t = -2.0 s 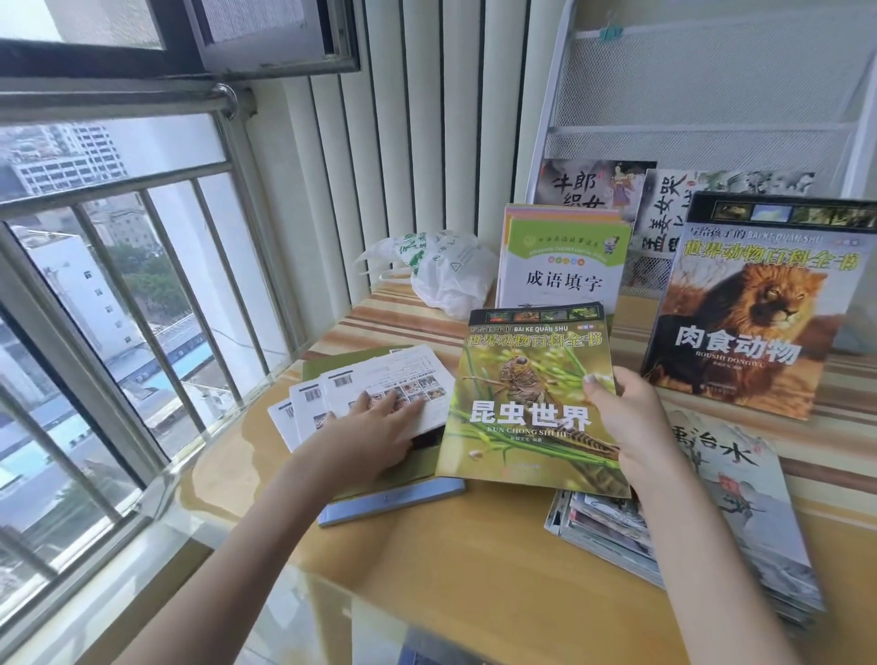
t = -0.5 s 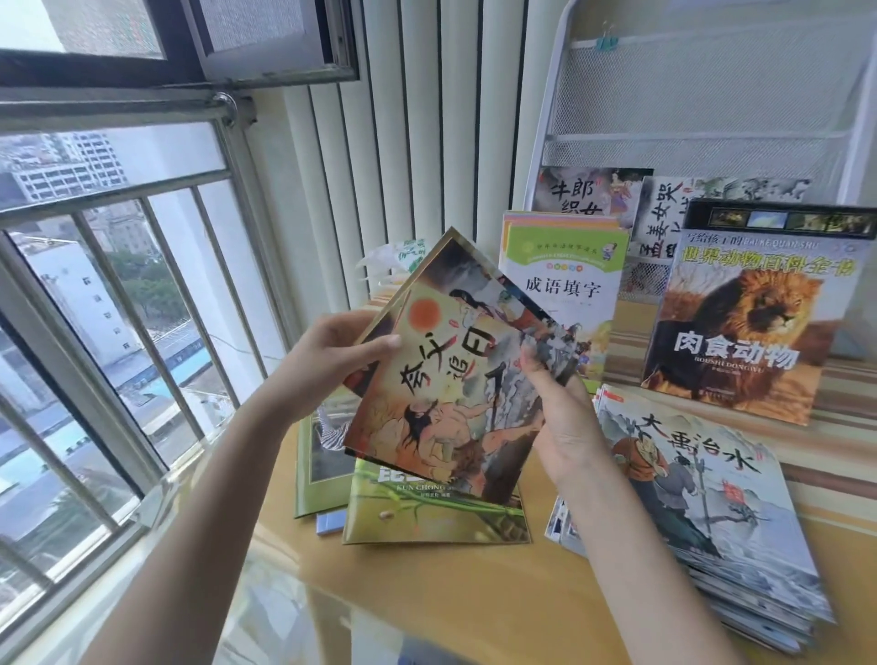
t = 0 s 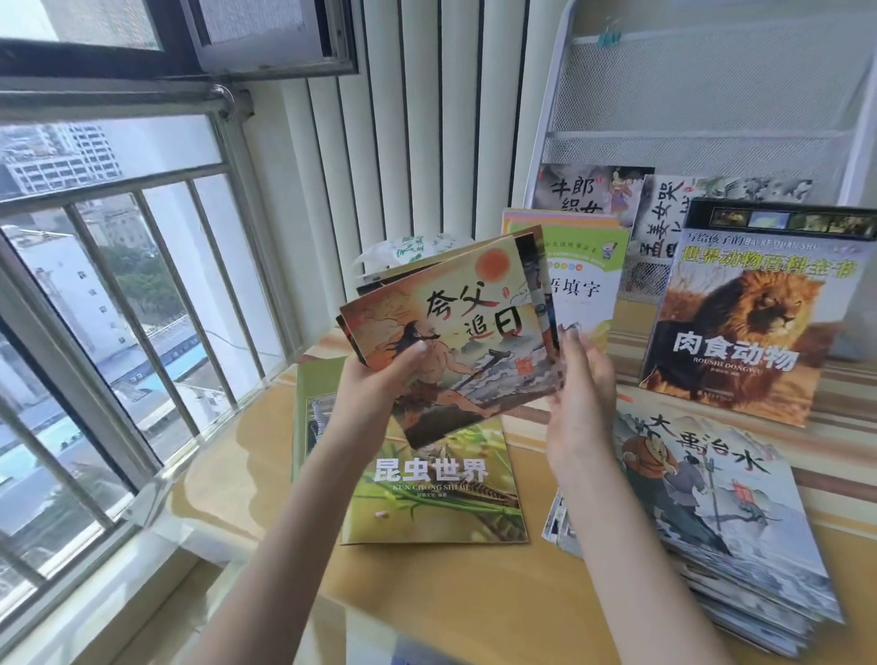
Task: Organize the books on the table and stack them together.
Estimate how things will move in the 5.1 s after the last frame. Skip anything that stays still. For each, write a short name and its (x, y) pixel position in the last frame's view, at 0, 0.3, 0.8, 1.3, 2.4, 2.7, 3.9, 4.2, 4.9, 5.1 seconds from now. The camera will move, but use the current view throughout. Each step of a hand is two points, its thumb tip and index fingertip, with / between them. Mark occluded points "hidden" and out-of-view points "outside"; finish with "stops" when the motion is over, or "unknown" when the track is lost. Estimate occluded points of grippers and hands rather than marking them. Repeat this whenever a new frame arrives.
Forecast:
bunch of booklets with orange sun-chaser cover: (452, 336) (451, 384) (468, 381) (468, 384) (469, 379) (479, 375) (437, 401) (451, 402) (688, 421) (696, 470)
left hand: (428, 348)/(420, 330) (424, 362)/(422, 341) (403, 370)/(397, 371) (390, 367)/(427, 372) (411, 358)/(385, 319) (408, 352)/(399, 301) (415, 353)/(417, 356) (440, 374)/(431, 362) (625, 392)/(603, 369) (633, 442)/(609, 413)
right hand: (566, 328)/(566, 333) (544, 339)/(533, 326) (552, 337)/(549, 343) (550, 345)/(529, 355) (545, 358)/(542, 357) (555, 360)/(549, 365) (515, 341)/(523, 353) (513, 318)/(520, 324) (755, 395)/(770, 400) (756, 463)/(778, 451)

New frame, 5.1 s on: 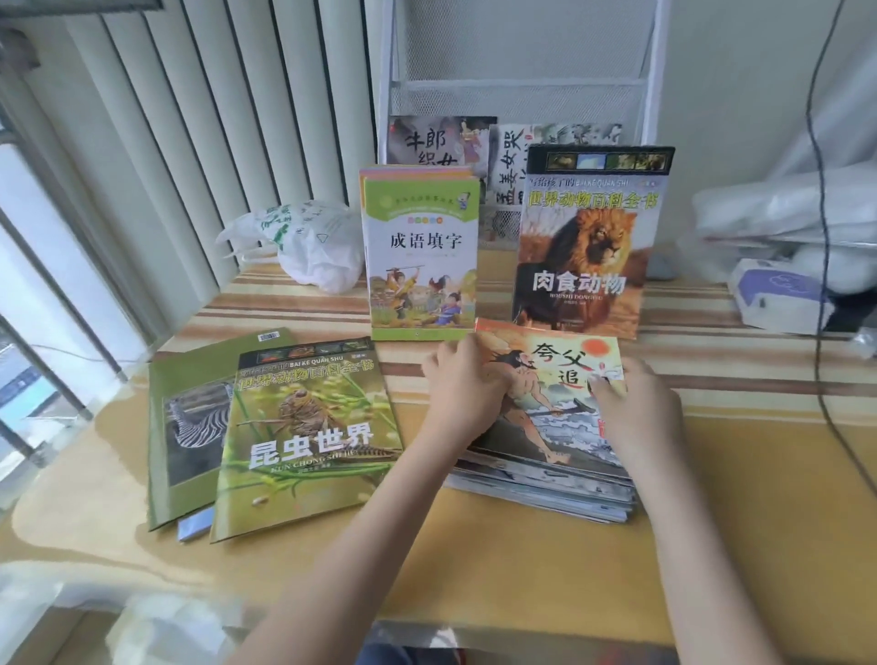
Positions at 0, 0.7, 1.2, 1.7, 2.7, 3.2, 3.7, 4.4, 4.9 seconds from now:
green insect book: (308, 432) (308, 432) (285, 425) (264, 307) (251, 349) (244, 327) (320, 364) (326, 424) (329, 439)
green zebra book: (195, 425) (195, 425) (204, 395) (214, 341) (124, 305) hidden hidden hidden hidden
blue idiom story book: (196, 524) (196, 524) (196, 524) (196, 524) (196, 524) (196, 524) (228, 444) (106, 332) (223, 271)
left hand: (499, 377)/(479, 355) (356, 364)/(311, 331) (129, 407)/(124, 363) (192, 349)/(190, 330) (185, 339)/(157, 310) (222, 334)/(224, 326) (206, 407)/(183, 388) (24, 306)/(15, 289) (180, 248)/(173, 231)
right hand: (595, 375)/(612, 362) (476, 340)/(474, 298) (250, 524)/(264, 423) (378, 355)/(338, 289) (265, 395)/(288, 316) (291, 355)/(310, 342) (356, 356)/(370, 349) (359, 399)/(396, 374) (368, 288)/(386, 260)

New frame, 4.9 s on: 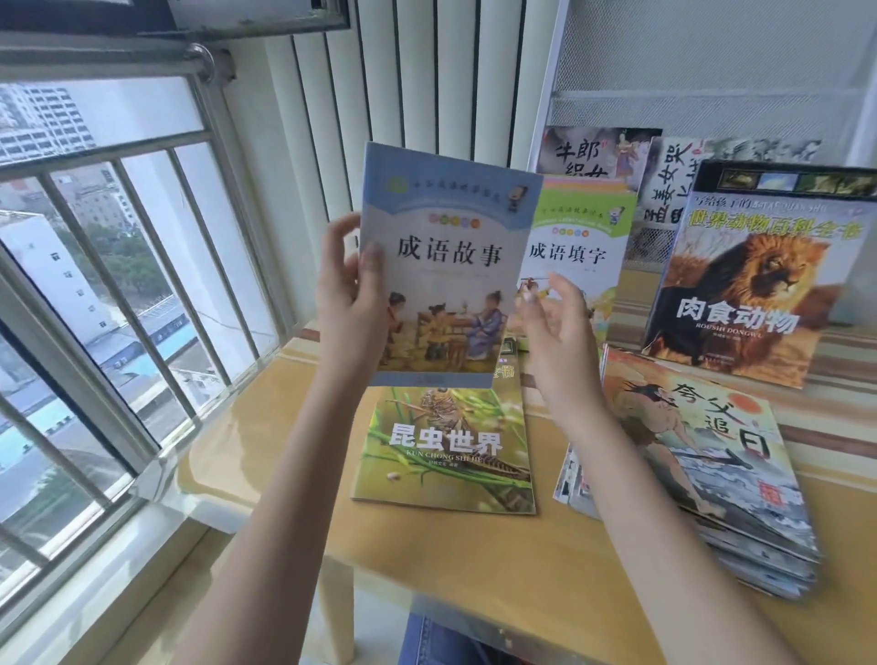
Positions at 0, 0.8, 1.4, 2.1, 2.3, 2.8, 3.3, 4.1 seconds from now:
green insect book: (445, 432) (445, 432) (448, 457) (501, 329) (599, 253) (847, 179) (772, 280) (795, 254)
green zebra book: hidden hidden hidden hidden (508, 137) (703, 126) (683, 224) hidden
blue idiom story book: (445, 267) (565, 264) (581, 265) stops
set of animal books with lion cover: (754, 274) (754, 274) (754, 274) (754, 274) (754, 274) (754, 274) (754, 274) (850, 138)
left hand: (372, 242)/(374, 226) (506, 280)/(482, 267) (463, 352)/(438, 354) (452, 198)/(406, 161) (482, 200)/(509, 220) (706, 154)/(689, 193) (702, 282)/(649, 257) (729, 264)/(717, 245)
right hand: (524, 296)/(540, 270) (604, 279)/(628, 273) (535, 348)/(541, 326) (529, 314)/(553, 296) (630, 257)/(637, 258) (861, 197)/outside (786, 284)/(868, 264) (856, 256)/outside

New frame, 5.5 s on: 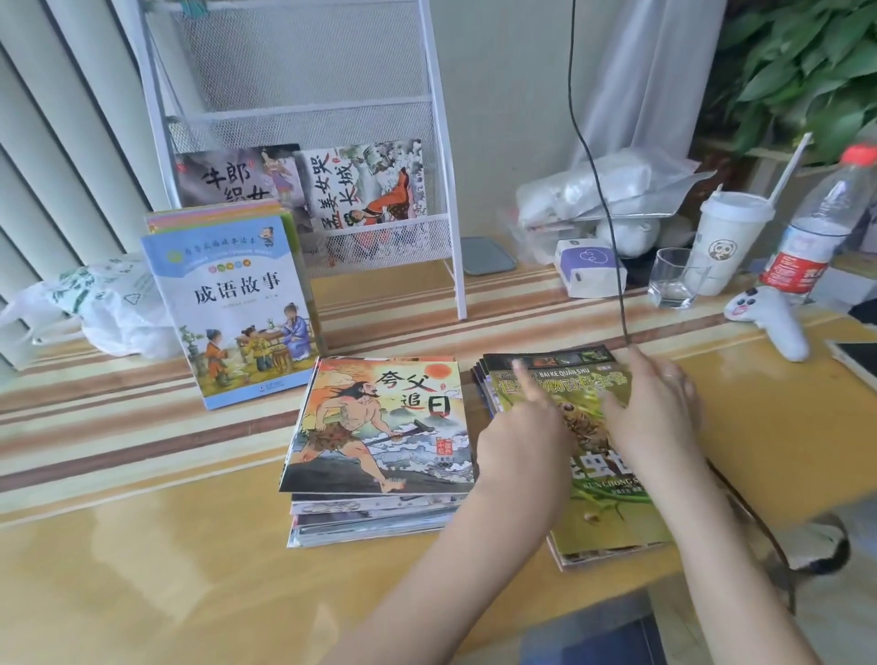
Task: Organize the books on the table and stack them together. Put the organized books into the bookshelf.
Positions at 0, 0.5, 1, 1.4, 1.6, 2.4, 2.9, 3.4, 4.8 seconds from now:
green insect book: (589, 446) (528, 389) stops
bunch of booklets with orange sun-chaser cover: (384, 425) (392, 428) (401, 420) stops
blue idiom story book: (236, 308) (236, 308) (236, 308) (247, 307) (247, 309) (117, 448) (142, 464) (176, 508) (149, 520)
set of idiom books with green cover: (222, 215) (222, 215) (222, 215) (217, 214) (211, 214) outside (26, 525) outside hidden
left hand: (557, 414)/(517, 348) (332, 421)/(339, 410) (195, 334)/(160, 331) (229, 287)/(213, 297) (226, 296)/(198, 301) (68, 430)/outside (43, 436)/(66, 469) (101, 483)/(42, 542) (160, 197)/(165, 221)
right hand: (601, 383)/(629, 340) (422, 411)/(457, 365) (318, 326)/(356, 286) (246, 279)/(305, 285) (253, 290)/(270, 292) (84, 401)/(92, 366) (82, 357)/(171, 393) (146, 422)/(222, 416) (452, 172)/(468, 218)

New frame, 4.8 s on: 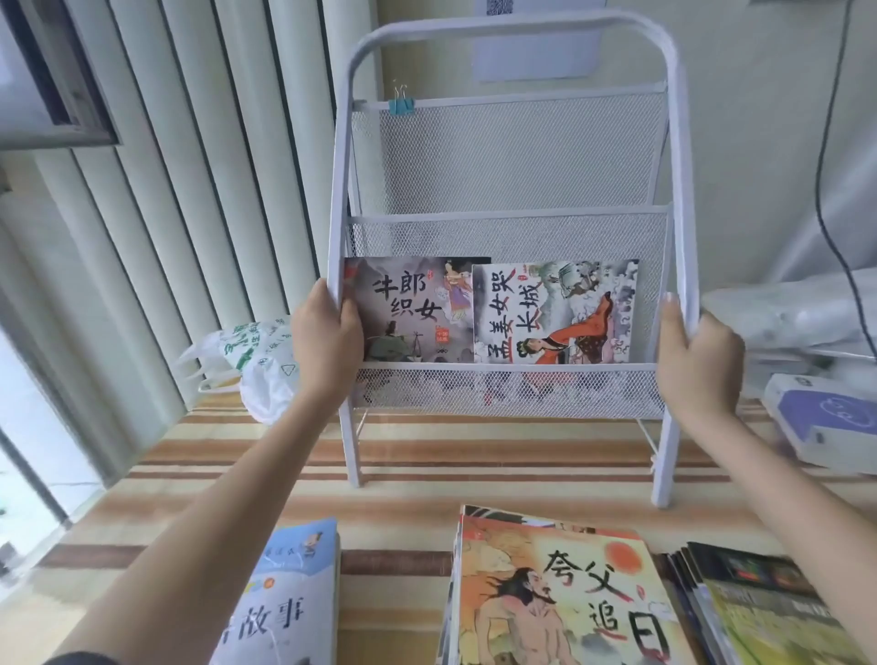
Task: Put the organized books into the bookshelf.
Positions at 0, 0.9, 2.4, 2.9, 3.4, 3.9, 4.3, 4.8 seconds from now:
white mesh book rack: (510, 240) (513, 251) (513, 251) (513, 251) (513, 251) (513, 251) (510, 245) (509, 258)
dark purple folk tale booklet: (414, 318) (414, 336) hidden hidden hidden hidden hidden hidden
white folk tale booklet with red-robed woman: (555, 322) (555, 353) (622, 590) (570, 635) (571, 649) (582, 653) stops
left hand: (341, 287)/(338, 309) (441, 309)/(411, 252) (541, 573)/(513, 561) (497, 608)/(459, 532) (510, 607)/(489, 594) (460, 527)/(403, 456) (347, 417)/(346, 430) (330, 455)/(308, 456)
right hand: (671, 292)/(684, 350) (534, 321)/(549, 288) (699, 587)/(702, 525) (633, 635)/(671, 591) (644, 634)/(667, 576) (678, 572)/(729, 510) (673, 430)/(665, 443) (694, 477)/(718, 476)

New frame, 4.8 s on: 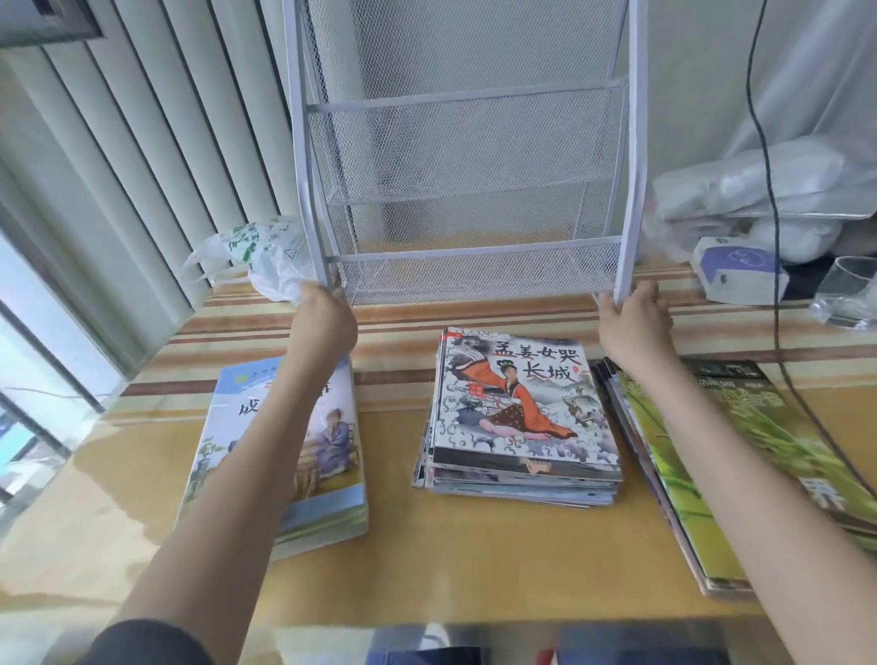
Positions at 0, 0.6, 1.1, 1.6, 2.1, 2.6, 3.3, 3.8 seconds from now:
white folk tale booklet with red-robed woman: (523, 398) (520, 396) (521, 396) (520, 385) (537, 338) (537, 369) (542, 385) (518, 344)
left hand: (338, 295)/(320, 301) (486, 360)/(457, 378) (471, 377)/(459, 379) (469, 361)/(469, 361) (470, 318)/(460, 298) (465, 254)/(463, 277) (473, 256)/(463, 326) (447, 209)/(447, 291)
right hand: (608, 290)/(630, 293) (553, 385)/(580, 370) (562, 383)/(583, 365) (564, 374)/(590, 350) (585, 342)/(582, 319) (633, 242)/(594, 253) (624, 257)/(615, 298) (626, 184)/(619, 184)

